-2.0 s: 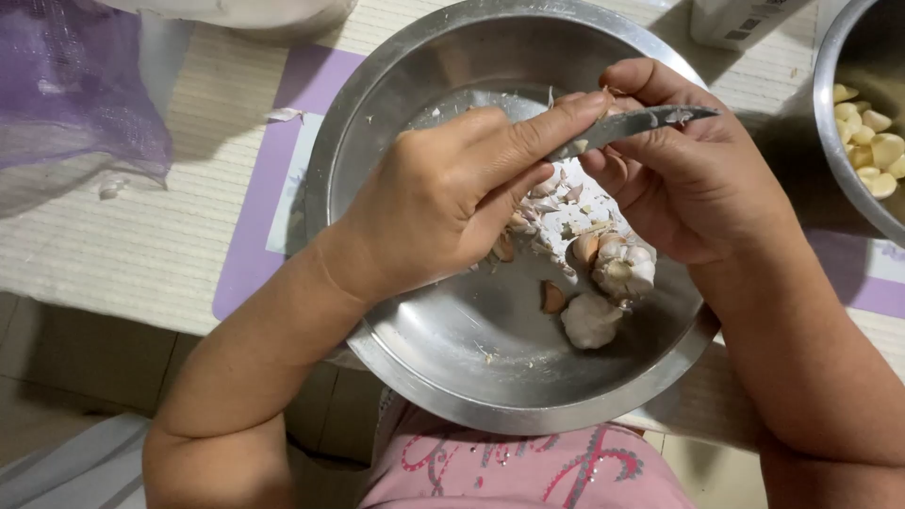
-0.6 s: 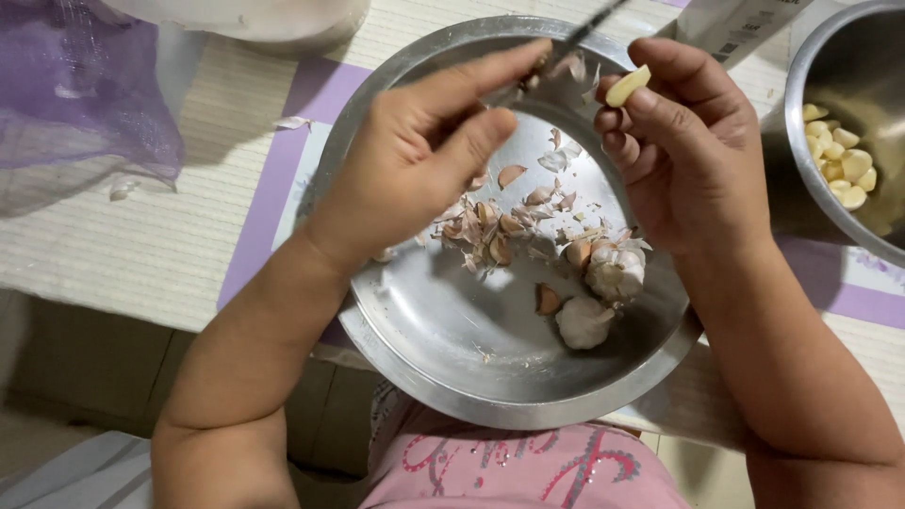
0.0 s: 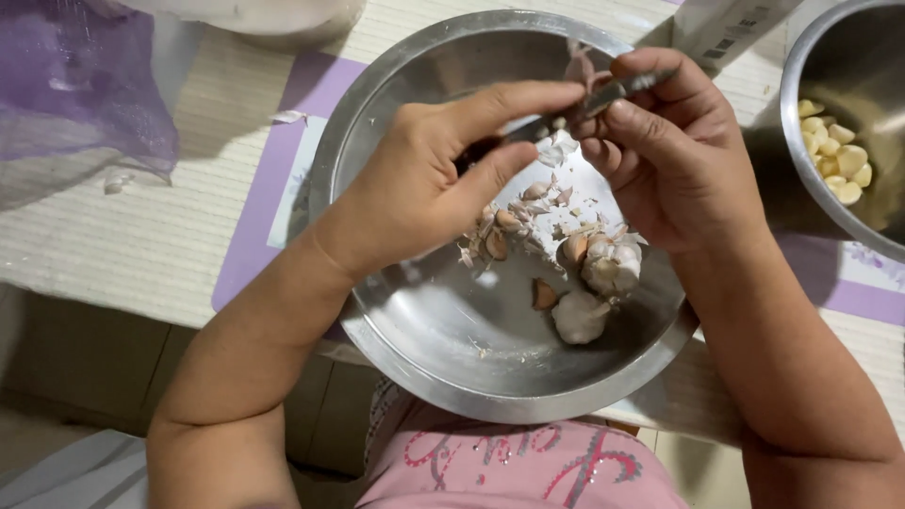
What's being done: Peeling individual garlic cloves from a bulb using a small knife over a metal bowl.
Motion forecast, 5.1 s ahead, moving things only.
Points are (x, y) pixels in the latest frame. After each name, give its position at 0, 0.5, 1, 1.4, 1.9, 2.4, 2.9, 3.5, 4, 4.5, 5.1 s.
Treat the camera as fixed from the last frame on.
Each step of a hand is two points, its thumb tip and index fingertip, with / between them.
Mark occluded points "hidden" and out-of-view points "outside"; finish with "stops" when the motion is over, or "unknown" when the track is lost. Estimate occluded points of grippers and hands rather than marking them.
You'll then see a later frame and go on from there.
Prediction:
small knife: (587, 105) (580, 80) (551, 66) (561, 80) (562, 81) (564, 78) (592, 137) (594, 135) (595, 114) (578, 68) (584, 105)
flat-sided garlic clove: hidden hidden hidden hidden hidden (542, 88) (574, 116) (579, 118) (571, 118) (575, 140) (599, 99)
left hand: (537, 153)/(574, 90) (529, 134)/(546, 39) (507, 116)/(520, 21) (518, 127)/(525, 37) (516, 129)/(524, 33) (513, 134)/(533, 61) (539, 175)/(568, 103) (535, 176)/(567, 112) (537, 160)/(567, 118) (523, 130)/(544, 81) (529, 156)/(535, 105)
right hand: (614, 113)/(618, 69) (610, 117)/(623, 74) (834, 45)/(825, 25) (637, 137)/(634, 109) (501, 131)/(472, 119) (561, 118)/(538, 80) (592, 142)/(584, 94) (587, 145)/(584, 96) (576, 149)/(577, 99) (593, 150)/(580, 90) (612, 115)/(611, 65)

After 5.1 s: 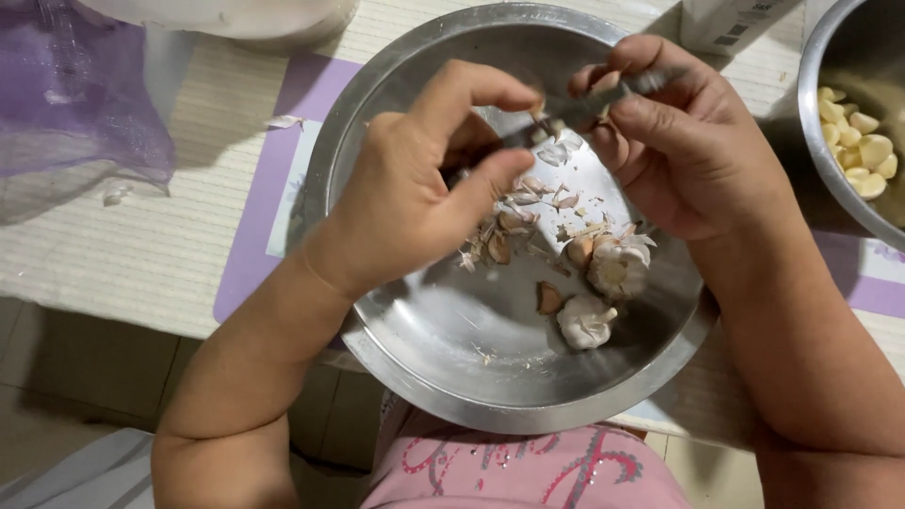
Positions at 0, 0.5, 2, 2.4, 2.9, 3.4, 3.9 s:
small knife: (587, 106) (603, 138) (559, 58) (586, 107) (603, 139) (606, 132) (596, 113)
flat-sided garlic clove: (604, 96) (588, 111) (594, 121) (599, 112) (589, 114) (592, 113) (578, 117)
left hand: (529, 160)/(534, 107) (544, 181)/(574, 104) (514, 126)/(530, 47) (534, 158)/(549, 96) (544, 182)/(570, 103) (540, 176)/(572, 114) (531, 170)/(567, 113)
right hand: (618, 113)/(616, 59) (597, 119)/(597, 83) (626, 112)/(606, 84) (620, 113)/(612, 66) (603, 125)/(600, 86) (605, 146)/(599, 95) (598, 136)/(598, 78)

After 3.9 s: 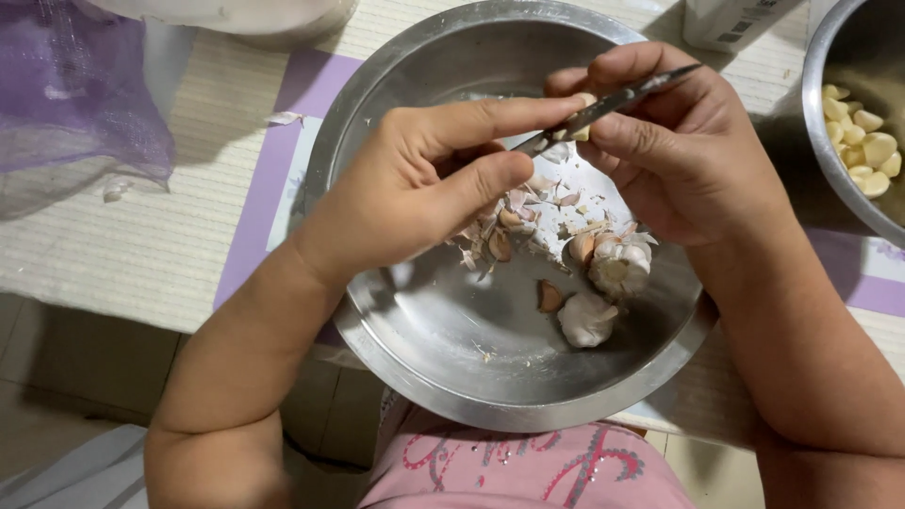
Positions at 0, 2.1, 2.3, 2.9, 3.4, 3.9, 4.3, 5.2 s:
small knife: (600, 109) (543, 80) (545, 79) (566, 74) (602, 148) (603, 132) (603, 135) (524, 43)
plump garlic clove: (511, 218) (511, 218) (511, 218) (544, 164) (582, 105) (584, 98) (584, 102) (573, 121)
left hand: (534, 167)/(571, 109) (509, 123)/(505, 33) (508, 125)/(506, 35) (513, 136)/(521, 40) (544, 187)/(562, 96) (542, 178)/(566, 102) (539, 175)/(569, 115) (501, 109)/(507, 31)

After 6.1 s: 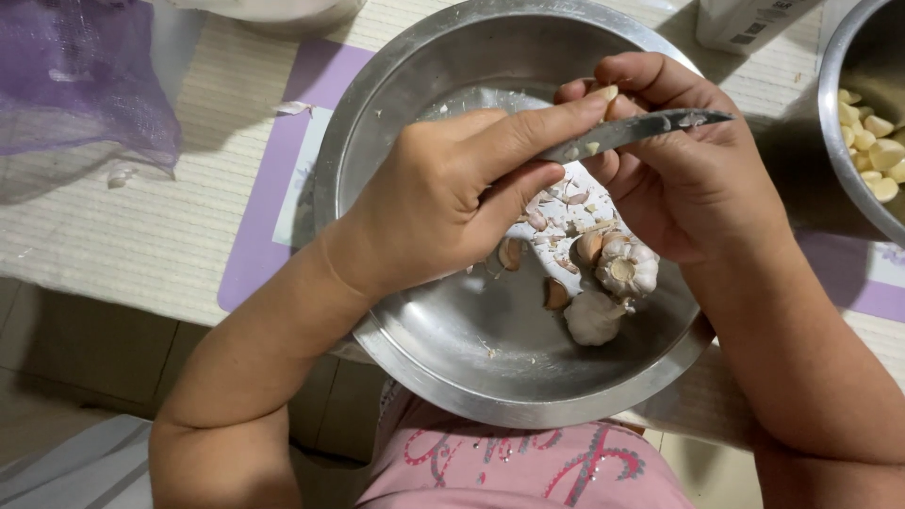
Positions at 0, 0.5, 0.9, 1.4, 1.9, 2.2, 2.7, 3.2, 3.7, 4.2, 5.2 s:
small knife: (625, 131) (579, 51) (581, 57) (622, 114) (620, 109) (624, 109) (622, 95) (625, 103) (535, 63) (618, 96) (611, 97)
plump garlic clove: (604, 99) (580, 124) (610, 94) (613, 93) (609, 96) (608, 97) (596, 100) (597, 110) (596, 108) (603, 83) (603, 103)
left hand: (562, 170)/(596, 104) (532, 110)/(550, 44) (532, 116)/(548, 62) (556, 161)/(591, 80) (555, 161)/(591, 84) (554, 158)/(588, 90) (551, 149)/(590, 87) (553, 158)/(595, 103) (520, 100)/(543, 19) (553, 155)/(589, 61) (539, 151)/(591, 101)
right hand: (616, 115)/(606, 74) (596, 130)/(581, 82) (625, 104)/(625, 57) (617, 120)/(619, 66) (602, 131)/(619, 77) (599, 131)/(621, 83) (588, 128)/(618, 94) (589, 127)/(624, 93) (615, 129)/(615, 89) (616, 118)/(631, 66) (616, 113)/(616, 83)

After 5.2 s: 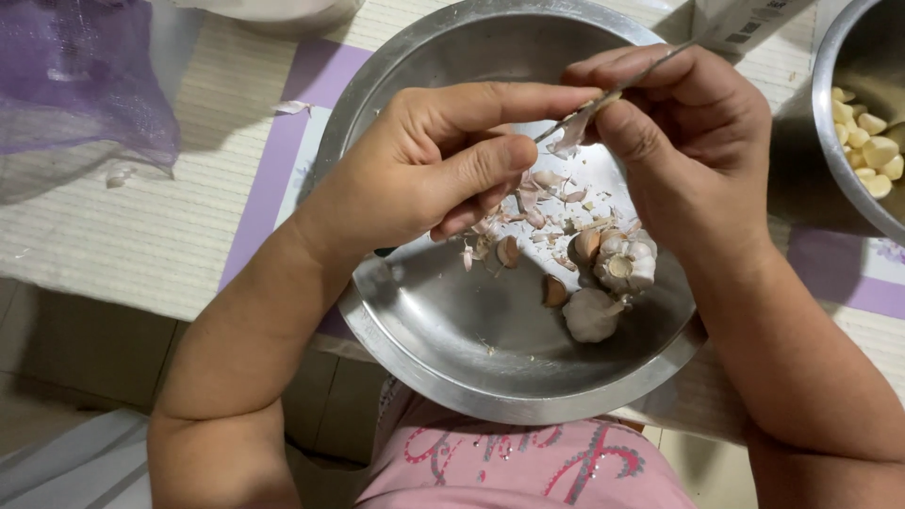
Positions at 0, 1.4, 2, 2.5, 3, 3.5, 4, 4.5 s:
small knife: (605, 96) (592, 116) (563, 59) (563, 54) (570, 60) (556, 75) (542, 61) (605, 123)
brownish garlic clove: (492, 202) (492, 202) (492, 202) (492, 202) (492, 202) (520, 171) (552, 136) (590, 94)
left hand: (534, 149)/(585, 100) (537, 160)/(584, 70) (517, 115)/(561, 37) (514, 114)/(554, 38) (516, 122)/(554, 48) (516, 122)/(533, 80) (515, 110)/(526, 65) (546, 168)/(569, 88)
right hand: (610, 112)/(610, 82) (614, 101)/(606, 38) (620, 94)/(600, 45) unknown

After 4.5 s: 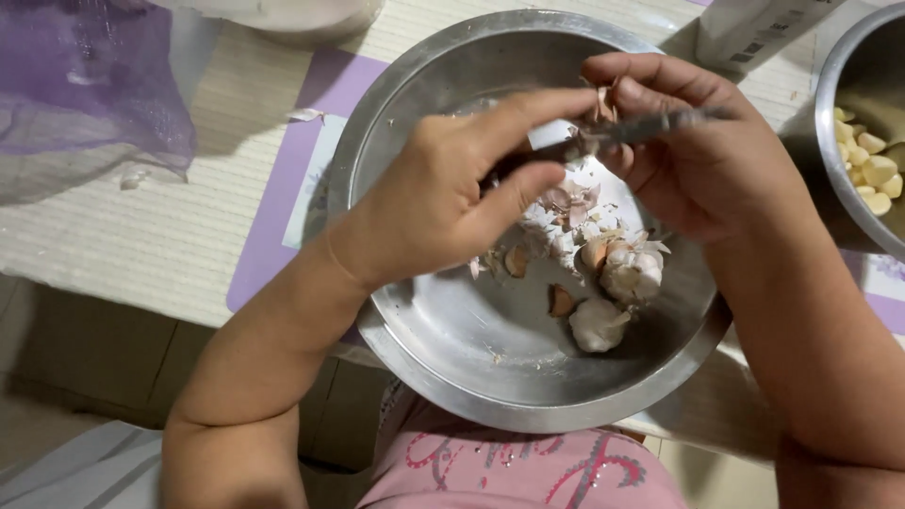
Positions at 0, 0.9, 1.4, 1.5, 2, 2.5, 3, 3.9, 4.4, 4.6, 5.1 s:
small knife: (622, 131) (620, 136) (617, 124) (617, 120) (628, 139) (634, 148) (636, 125) (585, 56) (623, 145) (624, 143) (626, 136)
brownish garlic clove: (604, 105) (610, 105) (605, 108) (605, 107) (613, 110) (625, 125) (599, 110) (616, 114) (610, 108) stops
left hand: (563, 174)/(588, 98) (564, 177)/(589, 89) (558, 169)/(593, 97) (558, 165)/(596, 99) (568, 181)/(608, 107) (564, 182)/(606, 126) (567, 171)/(604, 115) (542, 123)/(560, 38) (567, 183)/(602, 104) (567, 181)/(604, 109) (558, 173)/(603, 120)
right hand: (622, 94)/(592, 70) (625, 139)/(613, 76) (596, 149)/(608, 89) (595, 149)/(609, 91) (623, 143)/(614, 78) (628, 160)/(607, 90) (618, 145)/(605, 86) (629, 135)/(615, 70) (622, 132)/(614, 71) (626, 133)/(614, 75) (617, 148)/(614, 82)

